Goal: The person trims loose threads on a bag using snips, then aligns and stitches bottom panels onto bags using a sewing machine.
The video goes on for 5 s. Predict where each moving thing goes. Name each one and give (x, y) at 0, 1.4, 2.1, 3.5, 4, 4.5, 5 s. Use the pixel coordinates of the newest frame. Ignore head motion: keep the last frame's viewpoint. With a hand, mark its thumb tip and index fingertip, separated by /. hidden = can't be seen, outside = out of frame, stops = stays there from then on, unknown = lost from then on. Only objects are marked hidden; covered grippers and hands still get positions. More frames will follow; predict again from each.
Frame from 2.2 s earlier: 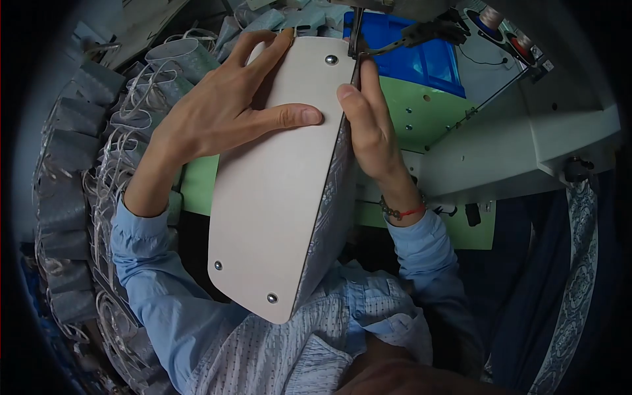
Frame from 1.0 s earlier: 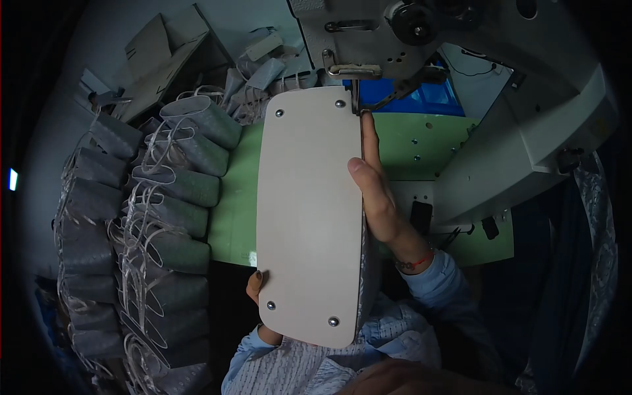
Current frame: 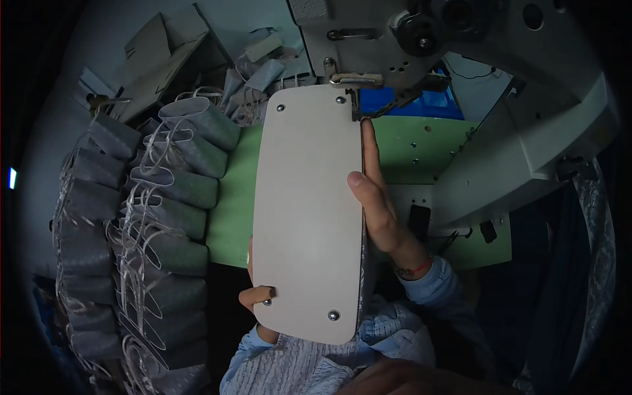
patterned handbag with cream studded bottom panel: (308, 212) (309, 166) (309, 139) (313, 101) (308, 100) (287, 117) (277, 159)
left hand: (267, 272)/(276, 230) (324, 278)/(274, 218) (325, 240)/(277, 177) (319, 169)/(277, 118) (317, 159)/(276, 110) (334, 179)/(273, 142) (363, 234)/(309, 187)
right hand: (352, 176)/(358, 125) (354, 181)/(361, 125) (349, 202)/(363, 123) (316, 141)/(329, 108) (313, 134)/(324, 103) (323, 140)/(321, 114) (343, 145)/(327, 124)

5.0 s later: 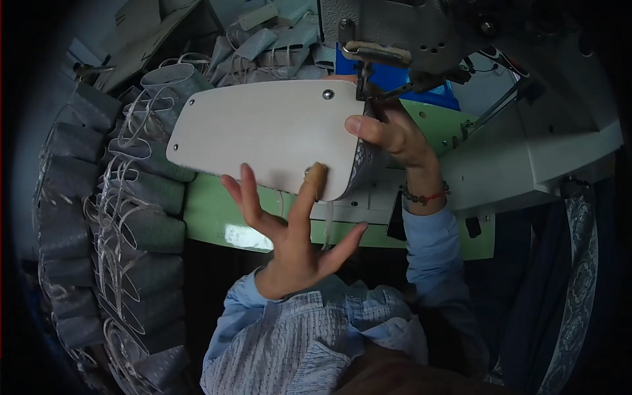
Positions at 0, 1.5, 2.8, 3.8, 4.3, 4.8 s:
patterned handbag with cream studded bottom panel: (269, 133) (271, 118) (272, 115) (277, 203) (300, 226) (296, 214)
left hand: (361, 225)/(306, 169) (249, 161)/(315, 81) (262, 145)/(311, 64) (302, 206)/(275, 95) (269, 301)/(245, 157) (256, 286)/(245, 260)
right hand: (347, 123)/(329, 98) (332, 155)/(348, 97) (322, 114)/(330, 75) (323, 126)/(323, 79) (356, 148)/(362, 100) (358, 170)/(368, 108)

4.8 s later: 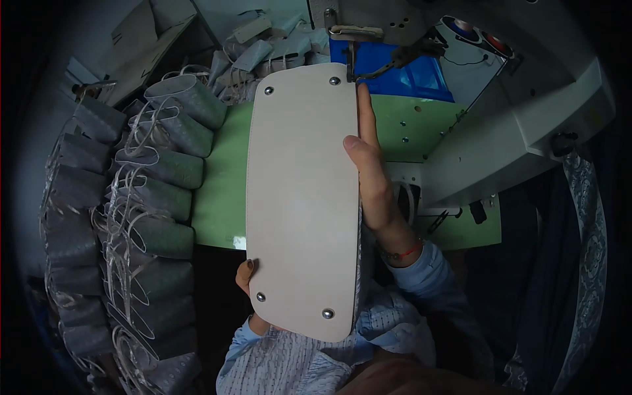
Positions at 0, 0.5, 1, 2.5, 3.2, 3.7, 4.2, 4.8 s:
patterned handbag with cream studded bottom panel: (302, 197) (295, 182) (306, 172) (316, 179) (314, 187) (312, 193) (297, 191) (298, 191)
left hand: (266, 279)/(255, 256) (259, 282)/(233, 251) (307, 283)/(277, 235) outside (262, 379)/outside (327, 297)/(246, 242) (248, 268)/(266, 225) (224, 279)/(265, 208)
right hand: (354, 138)/(359, 90) (353, 146)/(370, 89) (354, 150)/(358, 87) (354, 152)/(360, 92) unknown

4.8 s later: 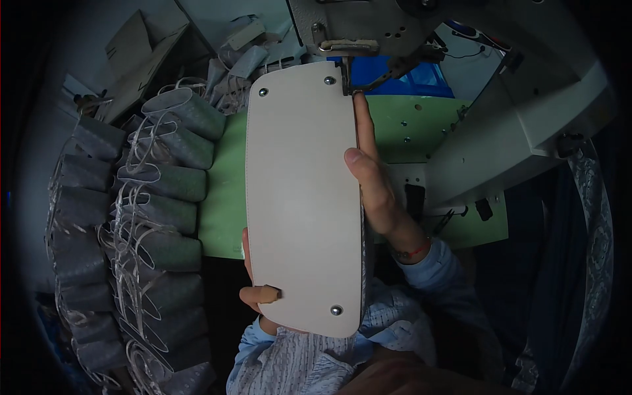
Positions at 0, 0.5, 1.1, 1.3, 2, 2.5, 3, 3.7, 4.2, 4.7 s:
patterned handbag with cream studded bottom panel: (303, 197) (306, 180) (305, 155) (304, 145) (303, 119) (302, 100) (301, 86) (297, 75) (292, 75) (284, 87)
left hand: (236, 289)/(271, 217) (266, 280)/(260, 214) (323, 273)/(275, 221) (328, 266)/(271, 211) (325, 223)/(268, 166) (319, 192)/(266, 137) (313, 164)/(264, 114) (312, 136)/(266, 93) (315, 131)/(266, 92) (328, 143)/(265, 113)

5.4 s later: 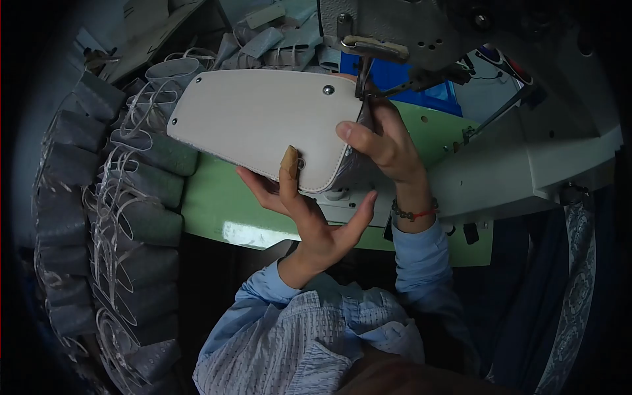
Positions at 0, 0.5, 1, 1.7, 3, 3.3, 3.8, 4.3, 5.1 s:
patterned handbag with cream studded bottom panel: (267, 123) (272, 129) (272, 129) (276, 115) (276, 114) (276, 115) (274, 114) (275, 114) (271, 138)
left hand: (368, 195)/(282, 153) (289, 207)/(324, 141) (262, 186)/(326, 129) (269, 164)/(332, 107) (269, 157)/(328, 102) (269, 157)/(332, 103) (269, 155)/(327, 99) (268, 155)/(325, 96) (286, 189)/(329, 111)
right hand: (344, 123)/(334, 88) (351, 138)/(352, 95) (357, 164)/(365, 132) (367, 152)/(370, 122) (419, 138)/(406, 108) (377, 167)/(376, 130) (357, 173)/(371, 119) (453, 198)/(469, 157) unknown

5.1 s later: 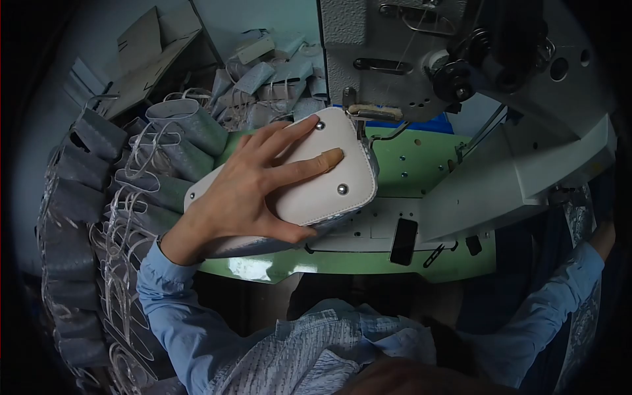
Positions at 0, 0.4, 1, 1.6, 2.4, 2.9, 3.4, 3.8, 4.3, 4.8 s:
patterned handbag with cream studded bottom panel: (286, 188) (328, 218) (334, 216) (341, 211) (327, 210) (308, 240) (276, 262) (263, 263) (249, 262) (290, 239)
small black thread snips: (433, 256) (433, 256) (433, 256) (436, 257) (422, 243) hidden hidden hidden hidden hidden
left hand: (303, 230)/(336, 160) (357, 258)/(350, 197) (361, 262)/(355, 208) (341, 290)/(321, 239) (314, 298)/(243, 260) (314, 305)/(230, 280) (304, 314)/(217, 276) (299, 312)/(208, 278) (286, 304)/(189, 267) (280, 312)/(203, 259)

